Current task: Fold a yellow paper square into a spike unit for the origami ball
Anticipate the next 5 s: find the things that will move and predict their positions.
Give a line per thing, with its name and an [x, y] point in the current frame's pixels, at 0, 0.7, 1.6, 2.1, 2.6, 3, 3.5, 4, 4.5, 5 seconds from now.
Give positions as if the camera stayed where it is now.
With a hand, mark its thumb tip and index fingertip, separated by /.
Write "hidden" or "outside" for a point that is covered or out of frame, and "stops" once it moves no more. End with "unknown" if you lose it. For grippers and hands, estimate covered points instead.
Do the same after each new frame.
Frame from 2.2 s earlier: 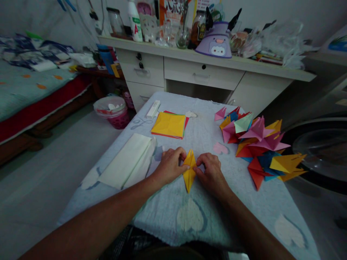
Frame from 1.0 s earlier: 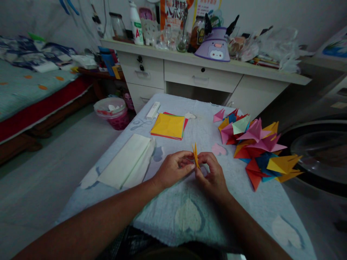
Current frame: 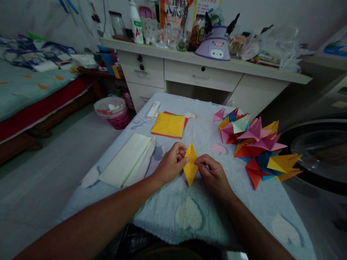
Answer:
folded yellow origami spike unit: [190, 165] [191, 164] [191, 157] [191, 157] [191, 156] [191, 157] [191, 157] [192, 163] [192, 167] [191, 169]
left hand: [188, 159]/[187, 152] [184, 158]/[188, 158] [187, 162]/[187, 164] [186, 161]/[185, 160] [189, 165]/[191, 164] [186, 169]/[186, 167] [185, 168]/[184, 169] [183, 159]/[186, 158] [187, 163]/[190, 159] [193, 162]/[192, 165]
right hand: [200, 164]/[196, 165] [197, 167]/[193, 162] [198, 162]/[195, 163] [200, 162]/[199, 162] [199, 169]/[189, 164] [199, 171]/[191, 165] [203, 169]/[196, 166] [205, 169]/[195, 162] stops

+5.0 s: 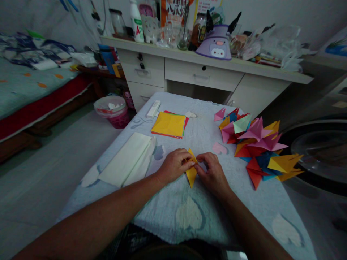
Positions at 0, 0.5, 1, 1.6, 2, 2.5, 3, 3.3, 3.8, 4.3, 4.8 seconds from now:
left hand: [193, 162]/[193, 165] [193, 163]/[194, 165] [193, 164]/[193, 166] [195, 165]/[196, 166] [197, 166]/[196, 169] [198, 167]/[197, 168] [197, 166]/[197, 168] [197, 166]/[197, 168] [198, 168]/[197, 169] [198, 166]/[197, 167] [196, 165]/[196, 165]
right hand: [197, 164]/[196, 161] [199, 165]/[199, 166] [199, 166]/[200, 168] [199, 166]/[199, 170] [200, 166]/[200, 170] [200, 165]/[201, 169] [199, 165]/[200, 169] [199, 166]/[199, 169] [200, 167]/[201, 171] [201, 167]/[201, 169] [200, 166]/[199, 166]

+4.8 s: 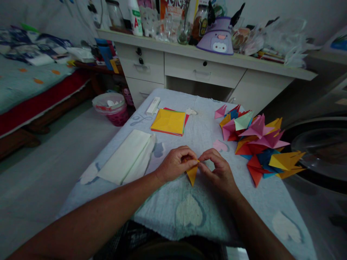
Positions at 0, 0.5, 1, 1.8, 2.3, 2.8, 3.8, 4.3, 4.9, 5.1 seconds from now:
folded yellow origami spike unit: [192, 171] [191, 172] [191, 171] [191, 171] [193, 163] [193, 165] [194, 164] [193, 147] [211, 150] [217, 146]
left hand: [197, 162]/[196, 162] [196, 163]/[196, 164] [194, 159]/[194, 161] [194, 157]/[193, 159] [191, 150]/[188, 149] [189, 148]/[192, 144] [188, 152]/[187, 142] [189, 152]/[186, 146] [197, 167]/[196, 159] [197, 167]/[196, 160]
right hand: [200, 164]/[199, 163] [200, 163]/[200, 165] [201, 163]/[199, 163] [201, 162]/[198, 162] [205, 157]/[202, 151] [206, 160]/[203, 155] [203, 162]/[198, 162] [205, 161]/[205, 156] [216, 150]/[216, 149] [225, 146]/[223, 144]

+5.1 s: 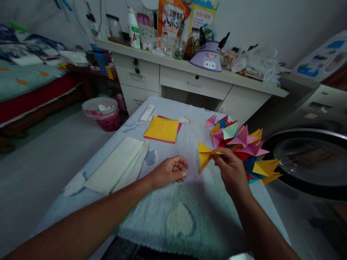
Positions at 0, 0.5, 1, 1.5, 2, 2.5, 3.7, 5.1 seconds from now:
folded yellow origami spike unit: [206, 155] [208, 133] [208, 134] [207, 129] [208, 127] [209, 126] [208, 123] [207, 128]
left hand: [188, 175]/[187, 168] [187, 177]/[186, 172] [187, 177]/[186, 173] [187, 179]/[186, 173] stops
right hand: [213, 155]/[212, 152] [212, 134]/[210, 132] [210, 137]/[212, 130] [210, 128]/[207, 125] unknown

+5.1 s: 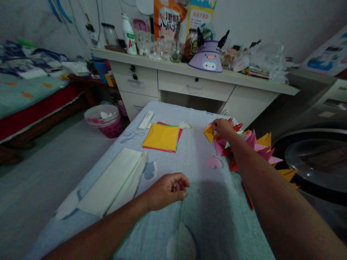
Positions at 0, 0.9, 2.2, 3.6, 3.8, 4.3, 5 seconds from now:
yellow paper square: [162, 137] [162, 137] [162, 137] [161, 137] [161, 138] [183, 130] [188, 178]
left hand: [187, 196]/[188, 190] [188, 196]/[188, 189] [188, 197]/[188, 190] [173, 178]/[175, 181] [173, 179]/[175, 181] [173, 171]/[170, 165] [172, 172]/[172, 155]
right hand: [214, 127]/[212, 126] [207, 140]/[205, 134] [189, 145]/[190, 139] [170, 150]/[169, 146] [174, 146]/[171, 146] [198, 134]/[200, 133] [202, 166]/[201, 154]

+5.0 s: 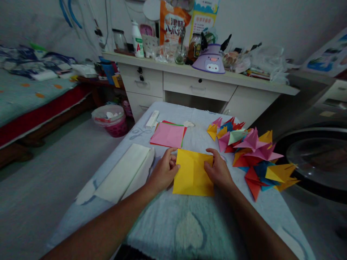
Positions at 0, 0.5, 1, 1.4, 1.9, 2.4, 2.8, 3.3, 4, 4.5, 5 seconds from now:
pink paper square: [168, 135] [168, 135] [168, 135] [168, 135] [168, 132] [171, 128] [171, 129] [170, 131] [171, 132] stops
left hand: [178, 167]/[178, 151] [177, 168]/[180, 161] [176, 173]/[178, 175] [176, 151]/[177, 144] [171, 139]/[173, 138] [167, 137]/[168, 136] [169, 136]/[170, 135] [175, 141]/[172, 137] [175, 143]/[173, 138] [176, 149]/[175, 140] [177, 152]/[180, 144]
right hand: [206, 162]/[206, 151] [200, 164]/[198, 156] [191, 174]/[194, 158] stops

